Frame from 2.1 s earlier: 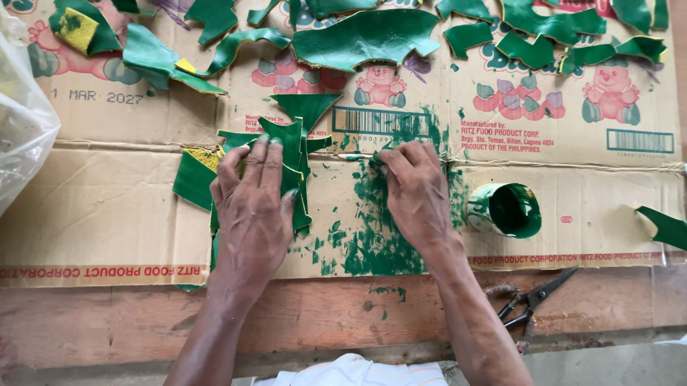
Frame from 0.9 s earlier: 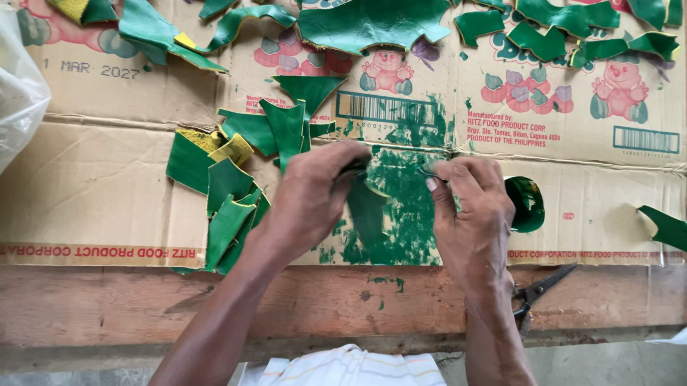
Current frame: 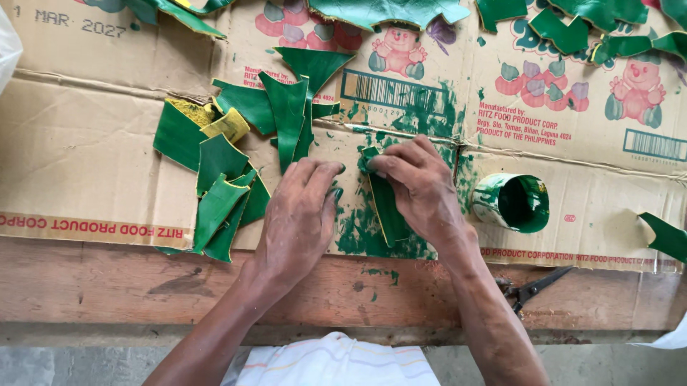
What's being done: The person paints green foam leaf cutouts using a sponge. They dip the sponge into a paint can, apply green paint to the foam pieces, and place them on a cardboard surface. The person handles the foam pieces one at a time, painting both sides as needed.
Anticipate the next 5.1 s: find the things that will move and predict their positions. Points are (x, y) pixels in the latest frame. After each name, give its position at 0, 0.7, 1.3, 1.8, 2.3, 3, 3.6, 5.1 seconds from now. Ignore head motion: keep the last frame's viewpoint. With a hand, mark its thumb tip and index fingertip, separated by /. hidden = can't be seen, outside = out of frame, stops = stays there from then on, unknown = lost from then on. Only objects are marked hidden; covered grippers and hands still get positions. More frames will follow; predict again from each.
tapered green foam leaf cutout: (388, 206) (386, 196) (380, 204) (383, 194) (383, 206) (400, 228) (403, 239) (402, 239)
small paint-soaked sponge: (368, 162) (409, 234) (376, 185) (406, 252) (360, 153) (409, 183) (378, 197) (380, 202)
left hand: (331, 198)/(339, 167) (352, 160)/(369, 136) (353, 178)/(367, 147) (351, 173)/(365, 138) (338, 150)/(354, 120) (353, 189)/(385, 153) (358, 194)/(394, 139) (349, 201)/(392, 144)
right hand: (387, 171)/(374, 162) (413, 240)/(405, 237) (394, 187)/(383, 180) (419, 259)/(409, 254) (378, 159)/(367, 148) (411, 188)/(410, 181) (398, 206)/(384, 196) (399, 208)/(383, 200)

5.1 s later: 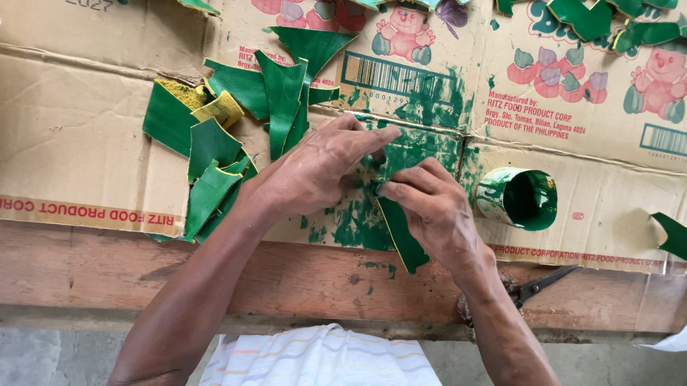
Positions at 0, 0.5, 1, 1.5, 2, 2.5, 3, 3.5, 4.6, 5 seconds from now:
tapered green foam leaf cutout: (399, 228) (404, 242) (385, 212) (386, 219) (389, 222) (384, 217) (379, 206) (382, 209) (380, 211) (378, 206)
small paint-soaked sponge: (379, 189) (391, 207) (406, 195) (367, 172) (381, 185) (376, 204) (380, 230) (378, 170) (376, 171) (389, 258)
left hand: (346, 187)/(395, 128) (357, 198)/(407, 146) (346, 182)/(407, 130) (347, 177)/(400, 118) (350, 184)/(404, 131) (348, 182)/(404, 133) (338, 163)/(404, 123) (346, 164)/(396, 101) (340, 164)/(396, 103) (341, 160)/(395, 102)
right hand: (398, 196)/(382, 187) (404, 215)/(398, 206) (418, 202)/(418, 196) (385, 181)/(369, 168) (390, 193)/(384, 183) (393, 214)/(380, 198) (395, 239)/(383, 228) (393, 175)/(384, 168) (391, 176)/(383, 168) (413, 265)/(397, 255)

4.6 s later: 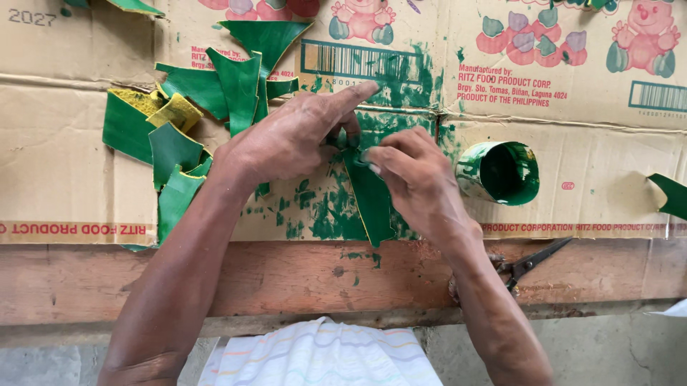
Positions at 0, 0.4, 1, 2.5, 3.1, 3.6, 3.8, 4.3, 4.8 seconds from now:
tapered green foam leaf cutout: (370, 198) (367, 193) (364, 194) (373, 191) (373, 207) (375, 193) (375, 190) (392, 192) (391, 191)
small paint-soaked sponge: (362, 158) (384, 245) (367, 192) (384, 257) (353, 168) (398, 261) (468, 229) (507, 197) (545, 166)
left hand: (326, 153)/(375, 82) (326, 149)/(374, 81) (324, 149)/(374, 83) (333, 157)/(374, 100) (330, 158)/(365, 94) (336, 159)/(366, 95) (336, 160)/(365, 94) (340, 159)/(382, 93) (346, 158)/(387, 93)
right hand: (378, 161)/(368, 153) (410, 251)/(392, 241) (385, 196)/(367, 193) (395, 262)/(391, 255) (368, 173)/(358, 168) (405, 272)/(401, 263) (480, 227)/(488, 220) (517, 176)/(514, 166) (549, 175)/(553, 160)

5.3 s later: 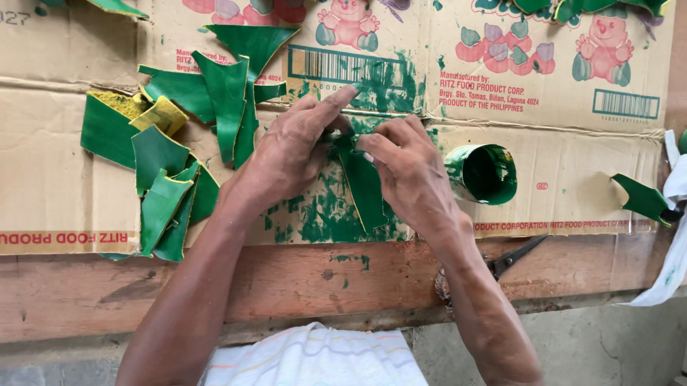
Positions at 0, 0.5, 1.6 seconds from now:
small paint-soaked sponge: (357, 145) (401, 191) (393, 210)
left hand: (321, 145)/(355, 83) (323, 148)/(351, 83) (317, 153)/(334, 87)
right hand: (372, 152)/(359, 145) (405, 197)/(399, 189) (397, 220)/(393, 208)

